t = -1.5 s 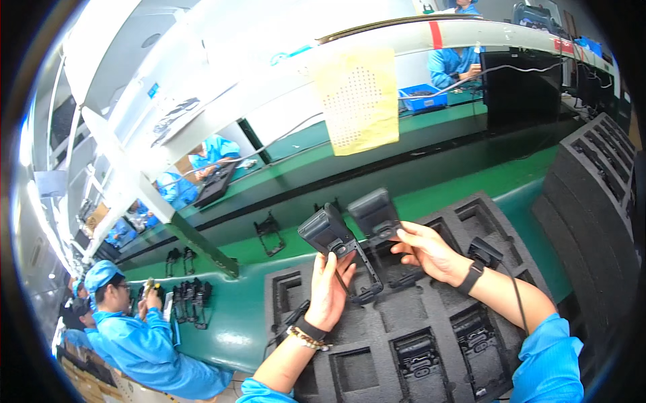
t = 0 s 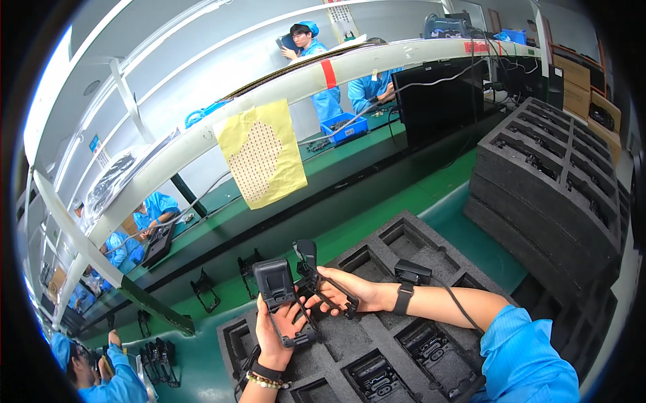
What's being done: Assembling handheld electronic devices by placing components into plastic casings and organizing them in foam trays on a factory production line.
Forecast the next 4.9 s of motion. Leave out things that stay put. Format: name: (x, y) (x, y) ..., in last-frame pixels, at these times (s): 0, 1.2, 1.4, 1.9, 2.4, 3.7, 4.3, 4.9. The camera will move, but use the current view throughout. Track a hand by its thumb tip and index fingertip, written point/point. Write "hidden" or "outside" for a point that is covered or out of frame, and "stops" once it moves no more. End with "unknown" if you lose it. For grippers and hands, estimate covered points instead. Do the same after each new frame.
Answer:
black plastic device casing: (282, 297) (284, 296) (284, 296) (282, 297) (282, 297) (282, 306) (279, 296) (257, 270)
black plastic device casing: (318, 274) (317, 279) (315, 280) (311, 274) (308, 274) (314, 271) (313, 268) (333, 243)
left hand: (260, 301)/(273, 284) (268, 299)/(277, 283) (269, 300)/(278, 284) (282, 306)/(285, 289) (285, 307)/(281, 289) (324, 330)/(303, 285) (330, 317)/(308, 293) (263, 270)/(274, 279)
right hand: (319, 268)/(302, 293) (321, 270)/(311, 290) (321, 271)/(312, 290) (321, 280)/(308, 275) (319, 288)/(307, 275) (339, 305)/(318, 268) (335, 312)/(318, 276) (322, 240)/(327, 252)

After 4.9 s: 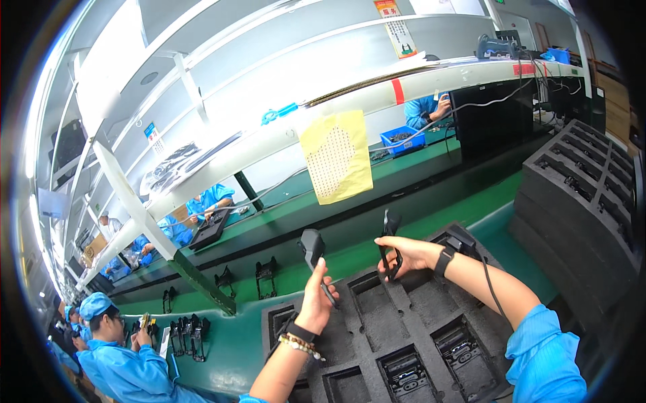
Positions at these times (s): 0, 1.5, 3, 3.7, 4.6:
black plastic device casing: (317, 258) (339, 252) (324, 263) stops
black plastic device casing: (389, 242) (442, 202) (429, 215) stops
black plastic device casing: (406, 376) (406, 376) (406, 376) (406, 376) (404, 356)
left hand: (320, 260)/(328, 271) (334, 263)/(329, 254) outside unknown
right hand: (377, 240)/(378, 253) (457, 205)/(456, 198) (461, 175)/(457, 176) (481, 330)/(474, 332) (483, 334)/(479, 322)

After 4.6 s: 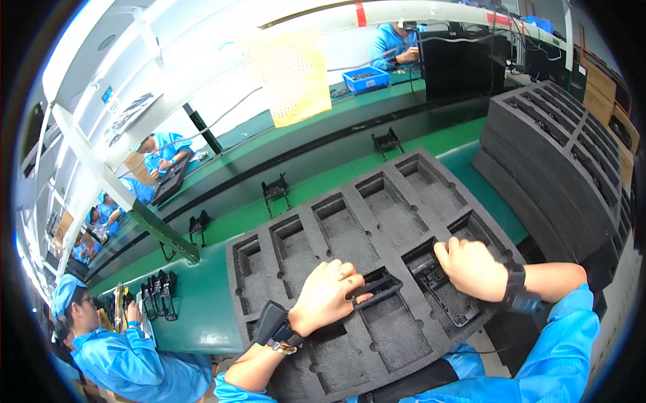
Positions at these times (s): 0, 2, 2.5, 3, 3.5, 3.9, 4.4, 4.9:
black plastic device casing: (373, 289) hidden hidden (288, 199) (301, 206) (311, 216) (313, 215) (305, 210)
black plastic device casing: (439, 282) (332, 176) (331, 175) (336, 178) (337, 179) (341, 183) (333, 193) (336, 178)
left hand: (366, 298)/(358, 290) (289, 215)/(298, 213) (290, 215)/(300, 207) (281, 209)/(307, 202) (278, 201)/(310, 192) (302, 203)/(317, 201) (314, 206)/(316, 200) (301, 205)/(306, 206)
right hand: (455, 267)/(450, 253) (341, 181)/(333, 166) (343, 176)/(339, 168) (350, 162)/(330, 174) (353, 162)/(339, 168) (354, 166)/(348, 184) (333, 193)/(333, 200) (350, 167)/(334, 181)

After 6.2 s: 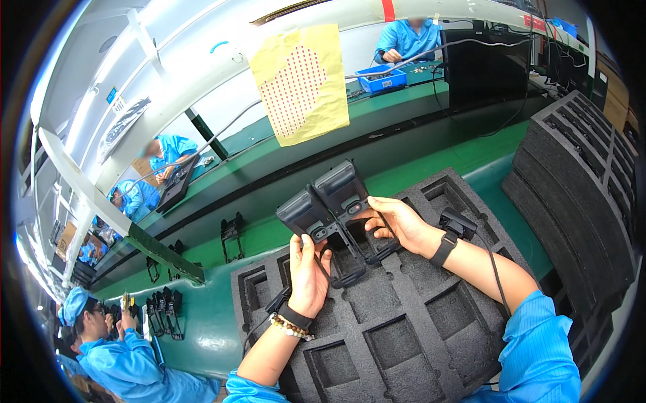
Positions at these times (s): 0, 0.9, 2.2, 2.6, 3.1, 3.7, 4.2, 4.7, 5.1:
black plastic device casing: (317, 230) (321, 229) (415, 266) (428, 316) (429, 317) (333, 234) (300, 226) (302, 228) (304, 228)
black plastic device casing: (351, 205) (366, 203) (381, 199) (377, 199) (375, 199) (372, 204) (353, 187) (346, 193) (344, 192)
left hand: (302, 235)/(307, 230) (304, 235)/(308, 218) (393, 296)/(392, 265) (439, 339)/(447, 321) (437, 337)/(450, 317) (361, 268)/(308, 226) (298, 236)/(308, 232) (300, 240)/(309, 232) (303, 240)/(311, 230)
right hand: (371, 197)/(358, 207) (375, 186)/(350, 214) (383, 178)/(368, 200) (385, 176)/(363, 199) (383, 176)/(359, 200) (378, 186)/(356, 206) (353, 223)/(353, 196) (351, 244)/(351, 197) (351, 243)/(352, 198)

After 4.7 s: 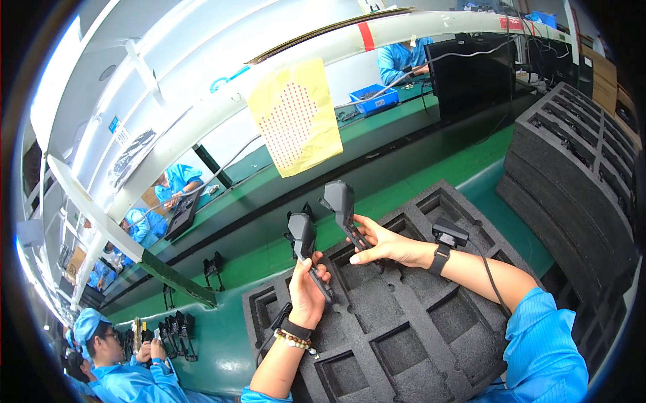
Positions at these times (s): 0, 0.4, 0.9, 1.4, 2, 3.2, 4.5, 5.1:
black plastic device casing: (307, 249) (309, 249) (314, 261) (316, 265) (306, 259) (310, 260) (306, 263) (284, 250)
black plastic device casing: (345, 214) (343, 213) (358, 215) (351, 255) (358, 263) (392, 199) (370, 229) (366, 233)
left hand: (305, 260)/(313, 252) (308, 260)/(315, 251) (326, 302)/(312, 239) (337, 302)/(314, 240) (336, 274)/(300, 236) (345, 273)/(300, 243) (341, 269)/(292, 247) (311, 259)/(280, 246)
right hand: (352, 261)/(351, 217) (353, 259)/(352, 218) (365, 262)/(352, 203) (359, 264)/(339, 225) (359, 255)/(339, 223) (355, 245)/(366, 188) (355, 272)/(348, 240) (355, 284)/(346, 248)

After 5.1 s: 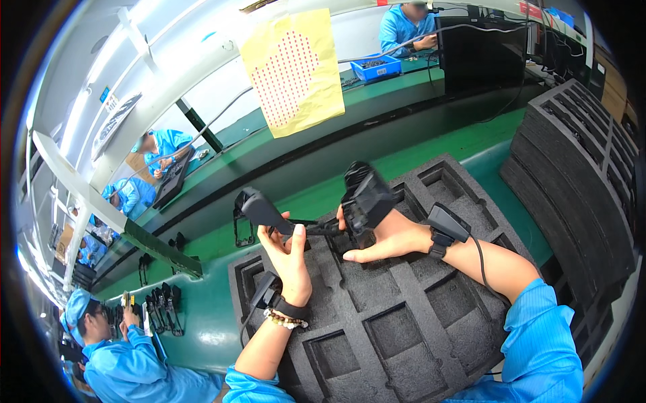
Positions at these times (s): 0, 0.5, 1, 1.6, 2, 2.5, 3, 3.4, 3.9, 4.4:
black plastic device casing: (275, 217) (277, 216) (278, 215) (280, 214) (283, 214) (284, 216) (285, 215) (286, 214) (290, 211) (294, 208)
black plastic device casing: (364, 201) (364, 206) (361, 199) (367, 201) (362, 203) (357, 221) (378, 182) (378, 176) (352, 158) (341, 170)
left hand: (303, 228)/(270, 212) (300, 226)/(269, 213) (294, 224)/(276, 212) (296, 223)/(281, 214) (299, 222)/(285, 214) (300, 225)/(280, 213) (300, 222)/(280, 211) (291, 217)/(290, 216) (288, 214)/(297, 215) (294, 209)/(297, 210)
right hand: (350, 257)/(342, 217) (358, 261)/(348, 227) (361, 253)/(351, 220) (351, 256)/(350, 219) (356, 256)/(355, 230) (361, 272)/(357, 252) (352, 227)/(352, 203) (376, 160)/(363, 182) (359, 153)/(359, 160) (341, 162)/(342, 162)

